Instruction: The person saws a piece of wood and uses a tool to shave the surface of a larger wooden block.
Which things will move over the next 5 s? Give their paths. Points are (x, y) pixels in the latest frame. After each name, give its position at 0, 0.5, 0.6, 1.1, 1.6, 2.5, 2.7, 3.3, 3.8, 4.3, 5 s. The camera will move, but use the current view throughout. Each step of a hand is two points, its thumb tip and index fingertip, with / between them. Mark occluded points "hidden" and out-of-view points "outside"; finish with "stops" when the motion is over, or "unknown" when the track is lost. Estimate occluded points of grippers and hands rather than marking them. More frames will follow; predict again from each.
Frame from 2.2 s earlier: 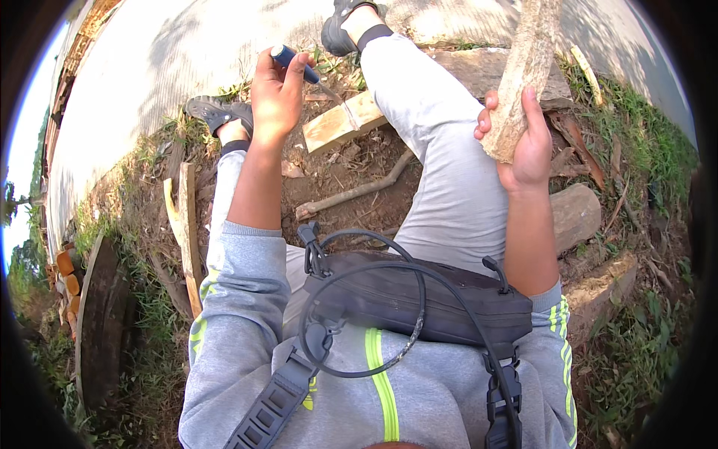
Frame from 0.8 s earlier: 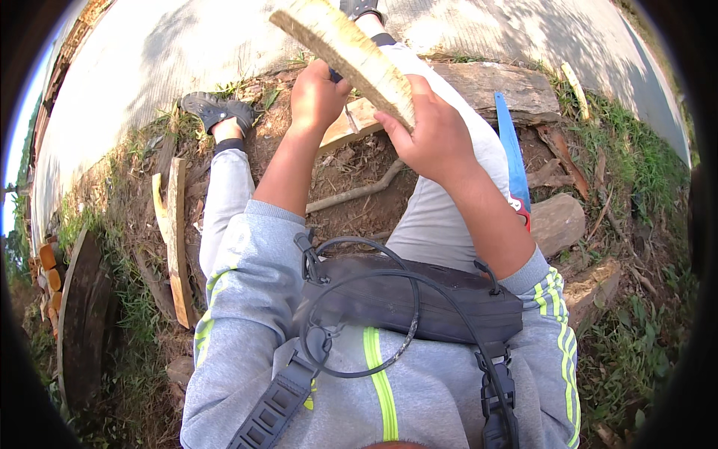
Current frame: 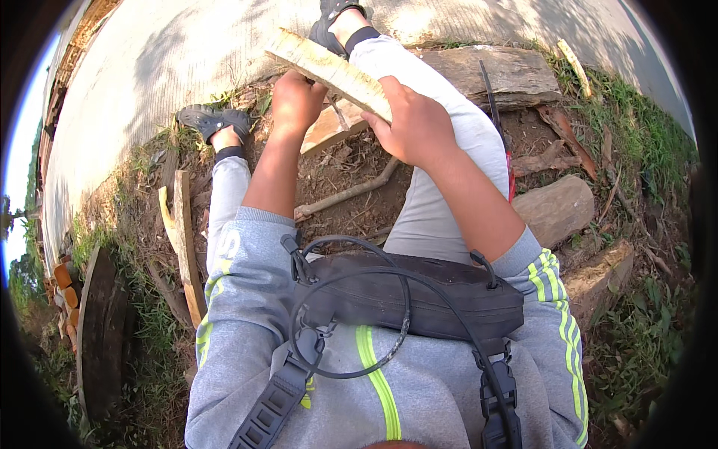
blue-handled chisel: (324, 95) (281, 39) (288, 46) (315, 77) (326, 81) (335, 101) (334, 95) (336, 101) (321, 95) (321, 67) (299, 72)
pale wooden stick mallet: (334, 72) (423, 68) (427, 67) (419, 74) (415, 74) (342, 66) (342, 63) (340, 64) (330, 67) (344, 51) (412, 63)
left hand: (325, 82)/(316, 80) (281, 20)/(278, 31) (292, 28)/(285, 39) (322, 63)/(314, 72) (338, 64)/(324, 71) (332, 75)/(324, 70) (341, 77)/(328, 72) (335, 75)/(321, 73) (328, 75)/(318, 73) (330, 68)/(318, 67) (297, 61)/(292, 71)
right hand: (366, 115)/(384, 87) (414, 76)/(409, 77) (417, 74)/(411, 78) (409, 79)/(403, 82) (406, 82)/(402, 83) (375, 118)/(395, 93) (371, 112)/(395, 81) (371, 114)/(389, 86) (360, 117)/(382, 91) (359, 104)/(379, 79) (395, 80)/(404, 66)

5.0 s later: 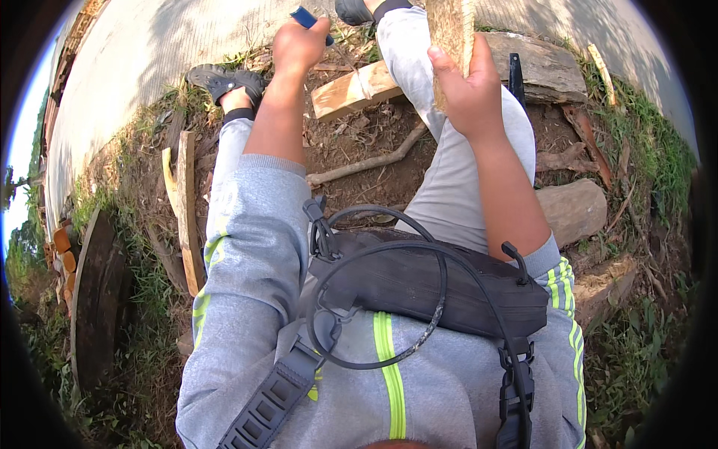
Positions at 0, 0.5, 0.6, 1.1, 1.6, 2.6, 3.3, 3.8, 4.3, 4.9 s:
blue-handled chisel: (323, 35) (333, 42) (340, 45) (356, 46) (346, 56) hidden (350, 67) (353, 52) stops
pale wooden stick mallet: (451, 36) (454, 39) (455, 38) (419, 31) (437, 39) (373, 69) (375, 48) (376, 24) (378, 39) (377, 41)
left hand: (322, 23)/(316, 34) (343, 30)/(333, 36) (351, 32)/(341, 38) (372, 40)/(354, 44) (362, 46)/(350, 46) (357, 57)/(348, 50) (364, 58)/(355, 48) (363, 52)/(356, 41) stops
right hand: (431, 50)/(441, 39) (438, 50)/(441, 44) (439, 50)/(444, 43) (413, 81)/(435, 49) (426, 79)/(441, 57) (407, 127)/(425, 96) (405, 105)/(430, 80) (398, 95)/(425, 67) (404, 102)/(424, 75) (404, 97)/(424, 71)

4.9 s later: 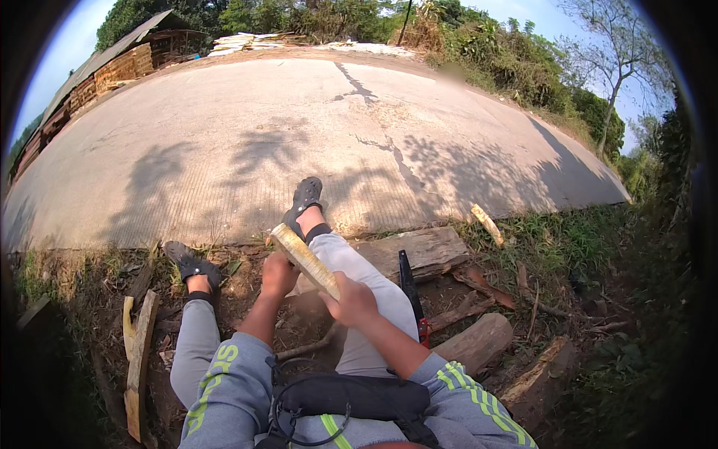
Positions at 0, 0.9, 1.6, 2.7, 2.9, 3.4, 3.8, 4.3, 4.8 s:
blue-handled chisel: (292, 267) (284, 261) (259, 247) (284, 248) (284, 249) (285, 251) (295, 278) (293, 278) (287, 257)
pale wooden stick mallet: (307, 260) (304, 249) (348, 249) (343, 250) (343, 251) (338, 248) (293, 242) (295, 245) (300, 249)
left hand: (300, 264)/(295, 259) (289, 262)/(288, 255) (263, 235)/(262, 245) (290, 245)/(281, 247) (293, 244)/(284, 248) (291, 246)/(282, 251) (292, 253)/(288, 246) (290, 250)/(286, 245) (293, 256)/(285, 253)
right hand: (324, 297)/(336, 279) (318, 291)/(332, 274) (343, 272)/(345, 268) (338, 276)/(341, 269) (339, 276)/(341, 269) (334, 278)/(341, 267) (312, 286)/(323, 262) (312, 285)/(325, 263) (315, 282)/(328, 267)

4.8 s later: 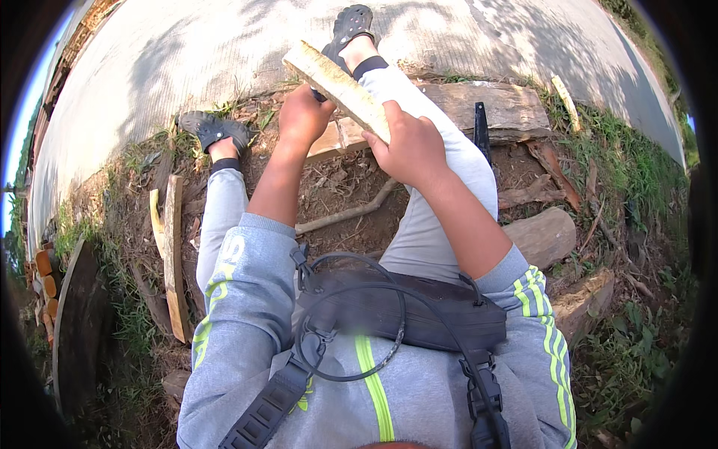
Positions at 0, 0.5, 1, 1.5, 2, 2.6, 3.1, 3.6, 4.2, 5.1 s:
blue-handled chisel: (324, 103) (334, 124) (334, 121) (329, 105) (333, 118) (290, 86) (309, 95) (312, 95) (325, 100) (329, 105)
pale wooden stick mallet: (340, 90) (336, 93) (337, 88) (341, 85) (335, 87) (428, 86) (421, 83) (417, 84) (371, 62) (331, 65)
left hand: (332, 101)/(322, 98) (334, 104)/(327, 95) (337, 99)/(327, 93) (339, 95)/(329, 91) (339, 94)/(327, 97) (290, 72)/(289, 81) (320, 85)/(314, 90) (323, 87)/(318, 93) (335, 94)/(328, 96) (340, 99)/(330, 96)
right hand: (364, 137)/(383, 115) (362, 136)/(381, 108) (360, 131)/(380, 107) (364, 127)/(385, 103) (363, 126)/(382, 101) (417, 99)/(413, 98) (412, 102)/(407, 96) (408, 103)/(403, 95) (368, 121)/(386, 88) (360, 132)/(378, 99)

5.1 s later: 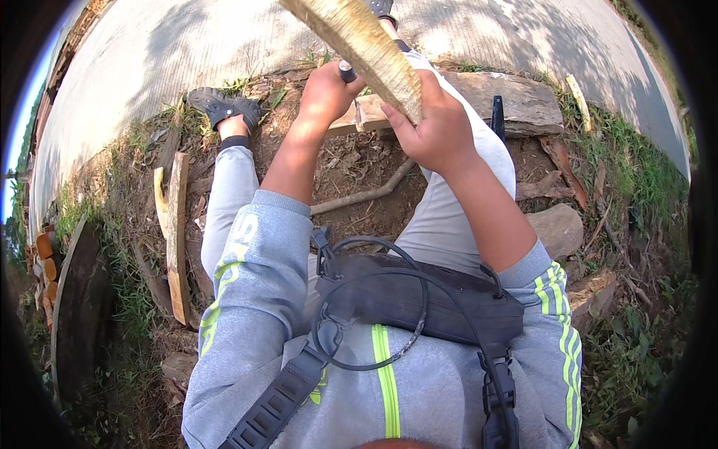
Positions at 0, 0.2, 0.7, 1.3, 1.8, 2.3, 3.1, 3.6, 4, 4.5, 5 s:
blue-handled chisel: (351, 83) (354, 81) (350, 81) (352, 78) (351, 79) (349, 79) (356, 81) (360, 80) (352, 85) (331, 48) (313, 111)
pale wooden stick mallet: (361, 40) (376, 42) (357, 41) (398, 39) (398, 35) (395, 26) (420, 38) (418, 44) (368, 67) (455, 70) (454, 70)
left hand: (363, 77)/(353, 75) (365, 75)/(354, 75) (364, 74)/(350, 76) (361, 79)/(350, 80) (360, 74)/(350, 74) (365, 75)/(352, 78) (366, 80)/(356, 86) (369, 78)/(359, 78) (365, 79)/(355, 81) (344, 51)/(338, 63) (314, 102)/(318, 103)
right hand: (387, 110)/(407, 79) (392, 103)/(415, 69) (394, 92)/(415, 64) (391, 101)/(407, 70) (392, 97)/(410, 65) (396, 75)/(418, 49) (398, 90)/(420, 57) (391, 94)/(411, 65) (396, 106)/(413, 81) (449, 82)/(440, 83) (449, 82)/(442, 86)

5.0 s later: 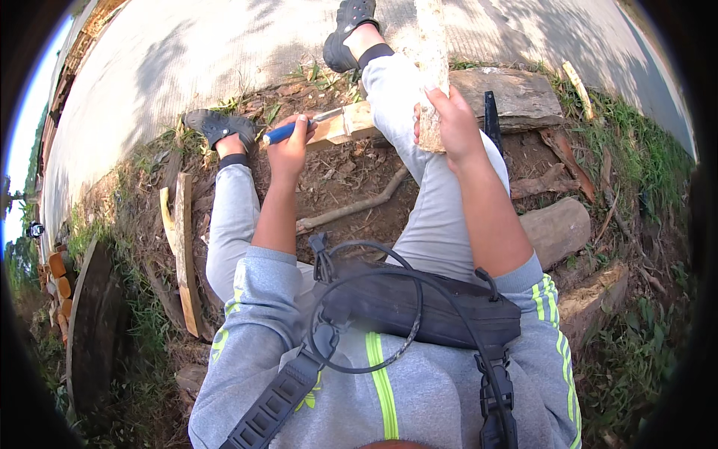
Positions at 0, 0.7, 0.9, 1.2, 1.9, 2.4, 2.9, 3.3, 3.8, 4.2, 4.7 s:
blue-handled chisel: (301, 126) (318, 119) (309, 110) (320, 118) (324, 105) (328, 114) (325, 104) (324, 107) (342, 138) (348, 127) (336, 137)
pale wooden stick mallet: (433, 70) (427, 68) (424, 69) (425, 69) (422, 71) (419, 73) (418, 72) (418, 74) (414, 71) stops
left hand: (301, 117)/(305, 117) (329, 116)/(325, 112) (326, 105)/(321, 100) (335, 116)/(332, 112) (339, 103)/(334, 100) (342, 110)/(336, 104) (339, 102)/(333, 99) (338, 106)/(333, 103) (355, 137)/(352, 130) (350, 129)/(354, 123) (343, 138)/(347, 128)
right hand: (428, 83)/(423, 87) (423, 82)/(418, 88) (421, 83)/(416, 88) (420, 84)/(416, 89) (419, 85)/(413, 86) (417, 87)/(411, 88) (416, 87)/(411, 85) (416, 89)/(410, 85) (412, 92)/(407, 88) (408, 94)/(407, 89) (406, 96)/(406, 89)

